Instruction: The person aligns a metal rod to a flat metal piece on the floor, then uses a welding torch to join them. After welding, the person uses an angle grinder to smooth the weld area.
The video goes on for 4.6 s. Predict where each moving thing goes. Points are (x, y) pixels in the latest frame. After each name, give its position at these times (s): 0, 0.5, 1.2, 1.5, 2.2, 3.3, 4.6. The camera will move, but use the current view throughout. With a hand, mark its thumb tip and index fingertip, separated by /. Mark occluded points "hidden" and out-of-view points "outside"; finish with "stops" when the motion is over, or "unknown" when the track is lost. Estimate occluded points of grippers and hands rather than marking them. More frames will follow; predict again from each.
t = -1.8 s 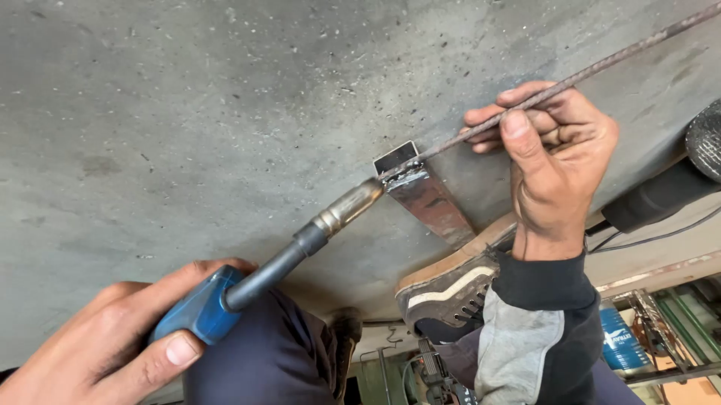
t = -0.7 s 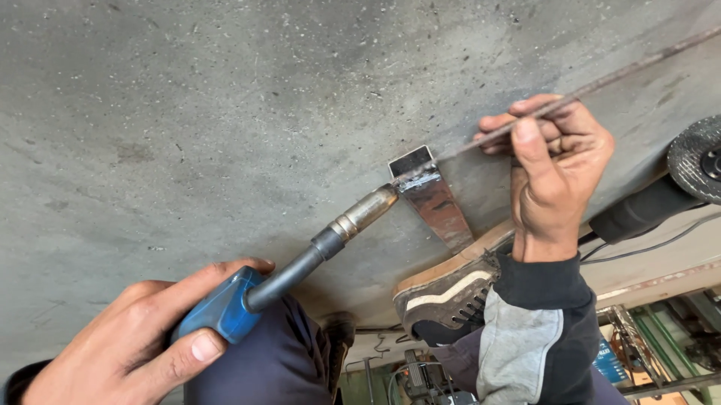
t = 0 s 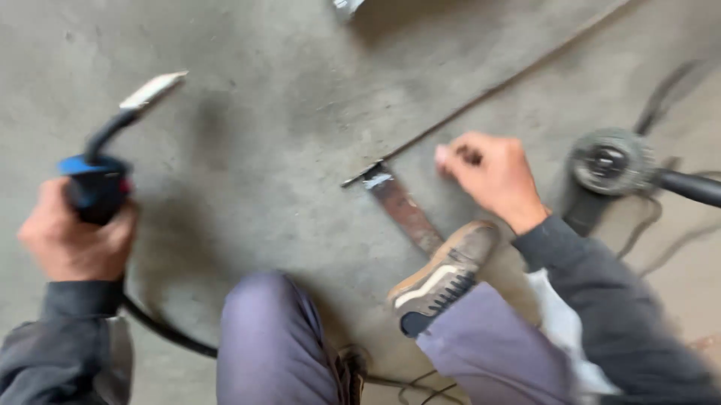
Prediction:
blue and black welding torch: (96, 186) (30, 160) (1, 208) (1, 208) (1, 208) hidden hidden
angle grinder with yellow disc: (603, 180) (603, 180) outside (478, 285) (473, 226) (448, 167) (463, 158)
left hand: (118, 189)/(88, 186) (40, 175)/(9, 181) (488, 340)/(483, 280) (440, 328)/(429, 284) (454, 307)/(441, 309) (407, 264)/(426, 254) (409, 247)/(428, 245)
right hand: (444, 156)/(451, 162) (569, 244)/(614, 225) outside/(539, 382) (543, 339)/(525, 263) (520, 266)/(578, 204) (507, 205)/(533, 130) (525, 195)/(557, 119)

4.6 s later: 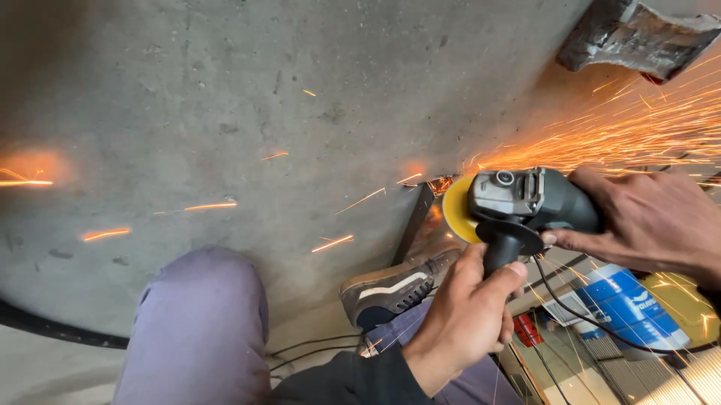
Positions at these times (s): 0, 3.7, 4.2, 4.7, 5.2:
angle grinder with yellow disc: (541, 200) (501, 198) (492, 185) (586, 272) (537, 245)
left hand: (513, 271)/(512, 269) (456, 245)/(450, 238) (441, 288)/(431, 266) (512, 341)/(514, 292) (569, 401)/(582, 338)

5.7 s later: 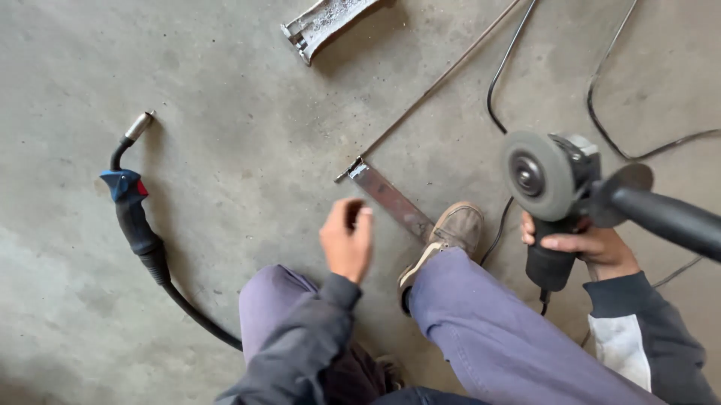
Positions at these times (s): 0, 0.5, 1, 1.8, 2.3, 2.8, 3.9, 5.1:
long thin metal rod: (439, 82) (439, 82) (439, 82) (439, 82) (453, 59) (452, 46) (499, 47) (518, 37)
angle grinder with yellow disc: (563, 202) (419, 190) (403, 206) (367, 240) (311, 250) (312, 273) (313, 285) (337, 272)
left hand: (384, 217)/(378, 206) (403, 259)/(398, 226) (386, 232)/(390, 212) (429, 252)/(404, 221) (365, 258)/(349, 245) (344, 295)/(332, 261) (300, 327)/(283, 290) (337, 315)/(316, 281)
right hand: (547, 245)/(529, 198) (409, 237)/(429, 191) (388, 259)/(401, 198) (409, 277)/(390, 215) (389, 113)/(391, 111) (384, 111)/(385, 104) (405, 130)/(405, 122) (408, 132)/(410, 125)

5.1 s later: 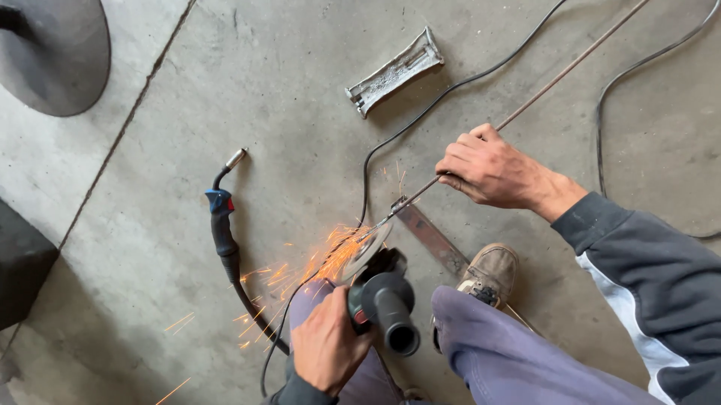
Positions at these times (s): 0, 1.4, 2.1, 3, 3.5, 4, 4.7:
angle grinder with yellow disc: (370, 292) (375, 289) (377, 288) (358, 304) (381, 284) (353, 300) (361, 305)
left hand: (365, 331)/(351, 297) (365, 323)/(351, 290) (369, 323)/(355, 290) (355, 334)/(336, 298) (368, 316)/(354, 285) (345, 329)/(334, 302) (364, 336)/(340, 303)

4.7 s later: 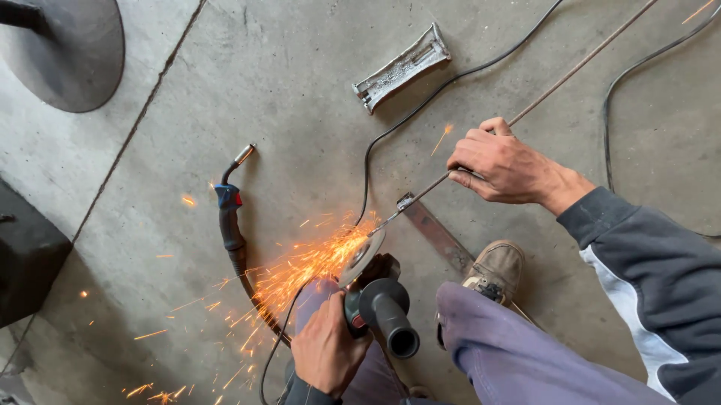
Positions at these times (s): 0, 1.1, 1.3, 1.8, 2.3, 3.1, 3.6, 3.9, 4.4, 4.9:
long thin metal rod: (520, 116) (519, 124) (521, 127) (501, 154) (516, 150) (519, 135) (506, 125) (507, 121) (499, 126) (494, 128)
angle grinder with yellow disc: (366, 298) (269, 312) (262, 311) (261, 332) (151, 336) hidden hidden hidden hidden hidden
left hand: (369, 329)/(345, 296) (287, 348)/(276, 337) (248, 349)/(266, 323) (240, 378)/(269, 341) (169, 348)/(148, 343) unknown
right hand: (450, 174)/(455, 171) (456, 181)/(460, 178) (459, 180)/(462, 179) (472, 179)/(470, 174) (494, 178)/(495, 173) (462, 187)/(470, 184) (455, 173)/(461, 168) (462, 167)/(462, 161) stops

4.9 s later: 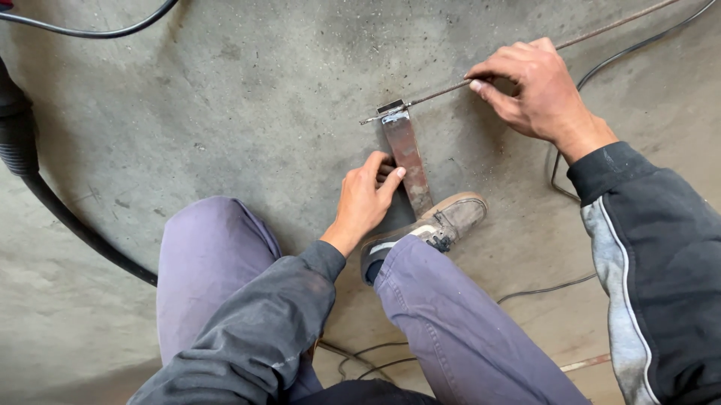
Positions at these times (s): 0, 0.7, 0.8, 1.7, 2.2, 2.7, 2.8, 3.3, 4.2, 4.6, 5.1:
long thin metal rod: (552, 48) (557, 46) (558, 48) (600, 32) (579, 38) (573, 42) (572, 43) (572, 46) (561, 48) (562, 47) (549, 42)
left hand: (399, 174)/(391, 168) (400, 172)/(392, 166) (400, 172)/(392, 166) (395, 174)/(382, 182) (395, 173)/(383, 185) (394, 173)/(384, 183) (396, 173)/(385, 184) (396, 177)/(386, 184) outside outside outside
right hand: (479, 86)/(474, 80) (478, 83)/(473, 79) (479, 84)/(473, 79) (457, 96)/(457, 84) (457, 94)/(462, 87) (453, 92)/(459, 90) (454, 92)/(461, 90) (455, 94)/(460, 89) (450, 93)/(451, 83) (461, 93)/(457, 84) (455, 92)/(460, 86)

